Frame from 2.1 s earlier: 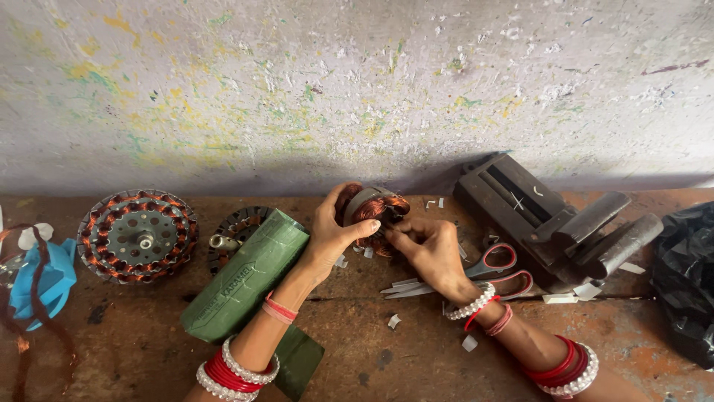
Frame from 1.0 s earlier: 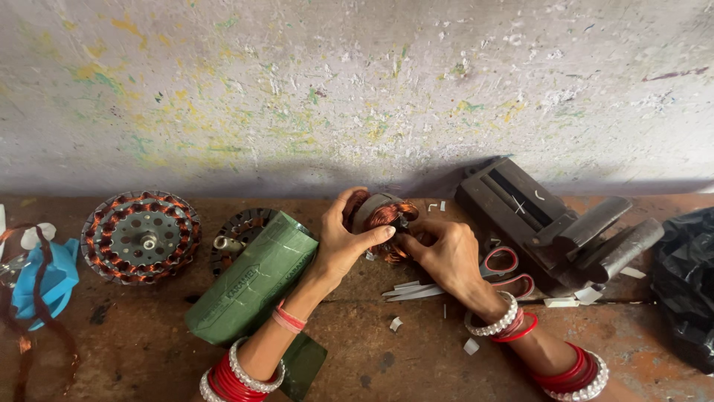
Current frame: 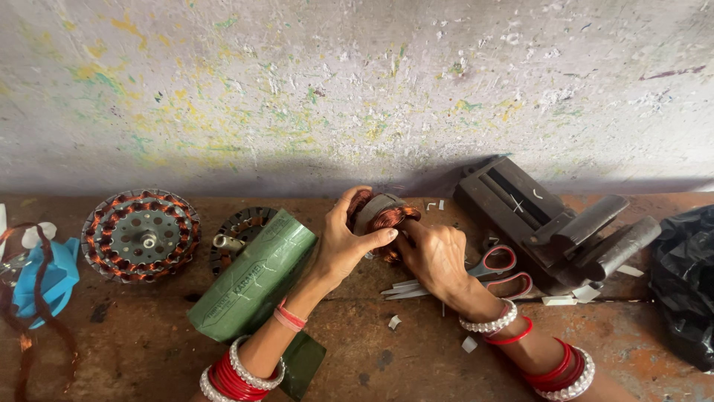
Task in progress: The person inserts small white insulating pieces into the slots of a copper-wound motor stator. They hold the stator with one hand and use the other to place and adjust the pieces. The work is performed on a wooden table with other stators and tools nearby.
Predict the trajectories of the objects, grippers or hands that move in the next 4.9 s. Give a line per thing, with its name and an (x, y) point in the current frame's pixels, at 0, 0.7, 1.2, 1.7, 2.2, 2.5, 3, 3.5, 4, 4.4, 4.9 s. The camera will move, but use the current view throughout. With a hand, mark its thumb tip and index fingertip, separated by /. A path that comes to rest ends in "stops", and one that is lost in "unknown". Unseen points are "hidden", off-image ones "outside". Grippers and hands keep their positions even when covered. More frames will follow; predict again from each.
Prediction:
left hand: (394, 234)/(381, 197) (389, 227)/(372, 195) (385, 225)/(369, 193) (380, 231)/(372, 192) (378, 221)/(370, 196) (379, 219)/(368, 192) (387, 228)/(375, 195) (379, 221)/(371, 193) (388, 228)/(375, 196) (388, 229)/(375, 196) (397, 237)/(383, 195)
right hand: (399, 237)/(407, 235) (408, 237)/(409, 228) (385, 253)/(393, 239) (403, 229)/(406, 231) (404, 238)/(409, 214) (387, 255)/(401, 225) (398, 233)/(402, 225) (410, 233)/(410, 216) (400, 238)/(394, 220) (389, 245)/(392, 236) (402, 240)/(412, 242)

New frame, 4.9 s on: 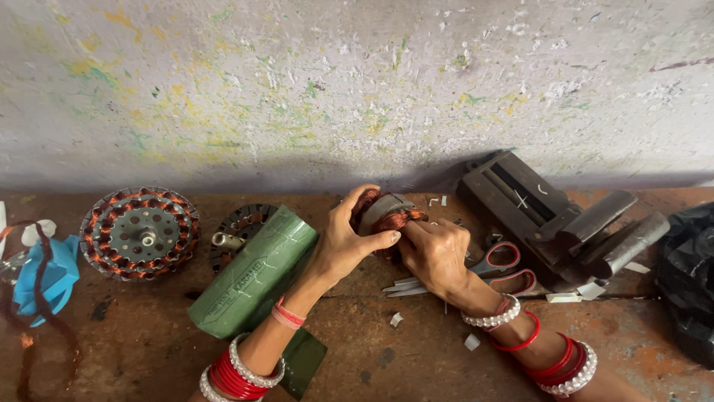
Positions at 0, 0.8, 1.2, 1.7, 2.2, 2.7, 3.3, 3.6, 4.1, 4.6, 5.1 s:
left hand: (396, 235)/(382, 192) (375, 207)/(365, 193) (365, 211)/(365, 186) (392, 239)/(380, 184) (399, 240)/(389, 187) (398, 241)/(393, 219) (391, 245)/(385, 243) (389, 243)/(387, 237) (399, 244)/(373, 193) (386, 219)/(364, 188) (384, 217)/(366, 190)
right hand: (401, 237)/(411, 240) (375, 266)/(394, 227) (414, 223)/(402, 216) (425, 200)/(408, 206) (424, 200)/(408, 198) (408, 220)/(415, 180) (421, 227)/(416, 180) (426, 225)/(415, 180) (432, 226)/(416, 185) (413, 236)/(416, 214) (431, 219)/(424, 230)

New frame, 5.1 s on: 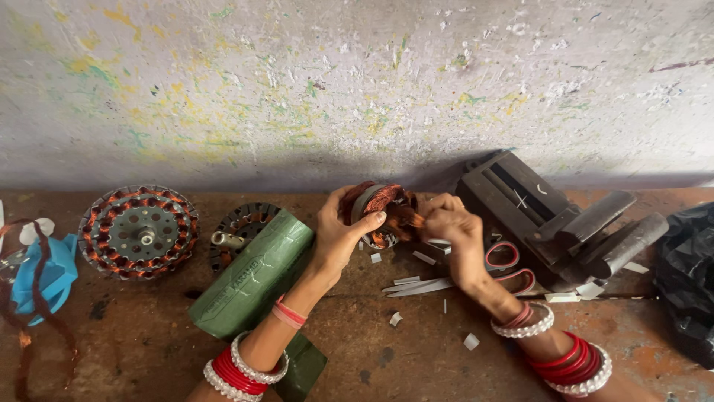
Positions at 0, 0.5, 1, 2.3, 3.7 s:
small copper-wound motor stator: (374, 213) (356, 213) (353, 210) (380, 240) (380, 240)
copper wire coil bundle: (411, 221) (417, 236) (400, 225) (422, 235) (393, 205)
left hand: (383, 218)/(365, 191) (360, 207)/(343, 179) (365, 217)/(333, 177) (405, 258)/(394, 229) (354, 216)/(357, 229)
right hand: (430, 221)/(423, 231) (454, 215)/(440, 235) (414, 256)/(405, 207) (441, 231)/(442, 204) (444, 205)/(452, 222)

